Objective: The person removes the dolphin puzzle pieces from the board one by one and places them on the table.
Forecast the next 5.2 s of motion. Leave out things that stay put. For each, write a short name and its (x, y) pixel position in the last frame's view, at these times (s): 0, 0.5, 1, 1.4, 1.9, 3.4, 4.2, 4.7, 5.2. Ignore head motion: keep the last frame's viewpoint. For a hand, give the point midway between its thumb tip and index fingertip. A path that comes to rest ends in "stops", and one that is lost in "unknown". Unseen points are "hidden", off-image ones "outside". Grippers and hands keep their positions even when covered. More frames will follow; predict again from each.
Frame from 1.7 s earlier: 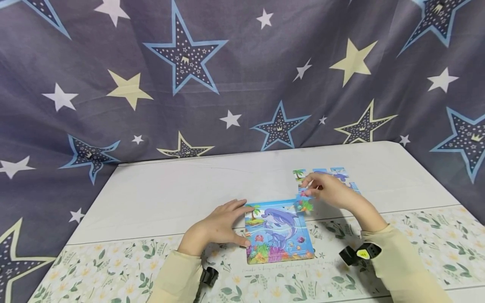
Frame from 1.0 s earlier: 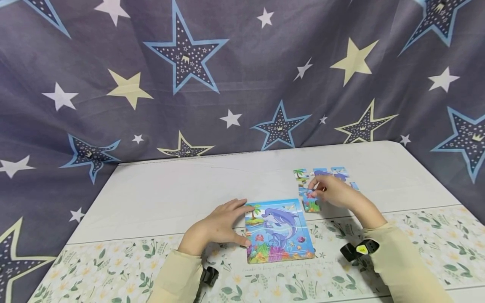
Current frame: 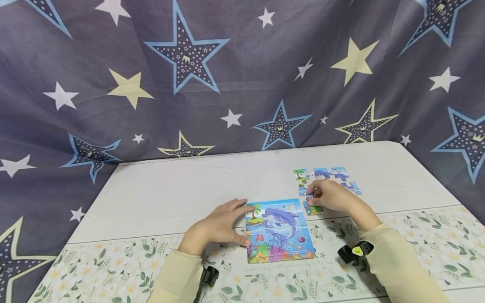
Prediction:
right hand: (301, 199) (302, 199) (302, 199) (299, 195) (285, 202) (268, 239) (271, 245) stops

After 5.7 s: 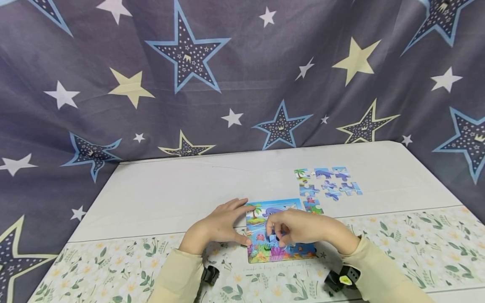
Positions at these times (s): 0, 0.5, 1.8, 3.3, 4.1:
puzzle piece with pink coral: (276, 247) (278, 243) (298, 218) (322, 203) (331, 203)
right hand: (269, 240) (269, 236) (291, 210) (312, 195) (320, 194)

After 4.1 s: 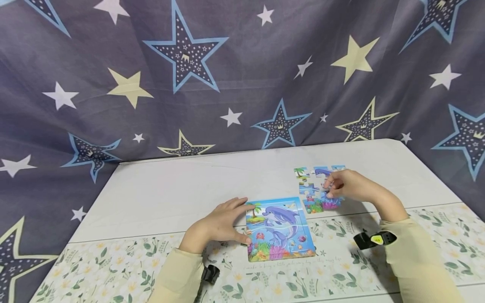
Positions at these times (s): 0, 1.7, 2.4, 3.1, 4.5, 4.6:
right hand: (319, 192) (326, 197) (326, 198) (318, 194) (287, 221) (286, 223)

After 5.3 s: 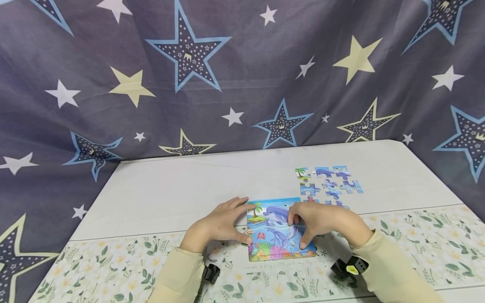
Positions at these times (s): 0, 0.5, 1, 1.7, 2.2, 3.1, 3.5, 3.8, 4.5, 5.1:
blue puzzle piece with dolphin tail and small fish: (299, 242) (299, 242) (298, 242) (298, 241) (298, 238) (309, 216) (317, 209) (325, 203) (337, 198) (347, 197)
right hand: (289, 236) (293, 238) (293, 237) (292, 232) (290, 229) (301, 206) (309, 198) (315, 193) (325, 187) (334, 185)

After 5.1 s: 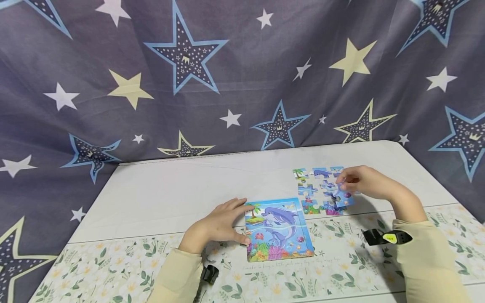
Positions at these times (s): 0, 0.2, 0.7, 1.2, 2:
blue puzzle piece with dolphin tail and small fish: (344, 197) (346, 197) (354, 198) (357, 202) (359, 205)
right hand: (331, 185) (334, 185) (342, 187) (346, 191) (348, 196)

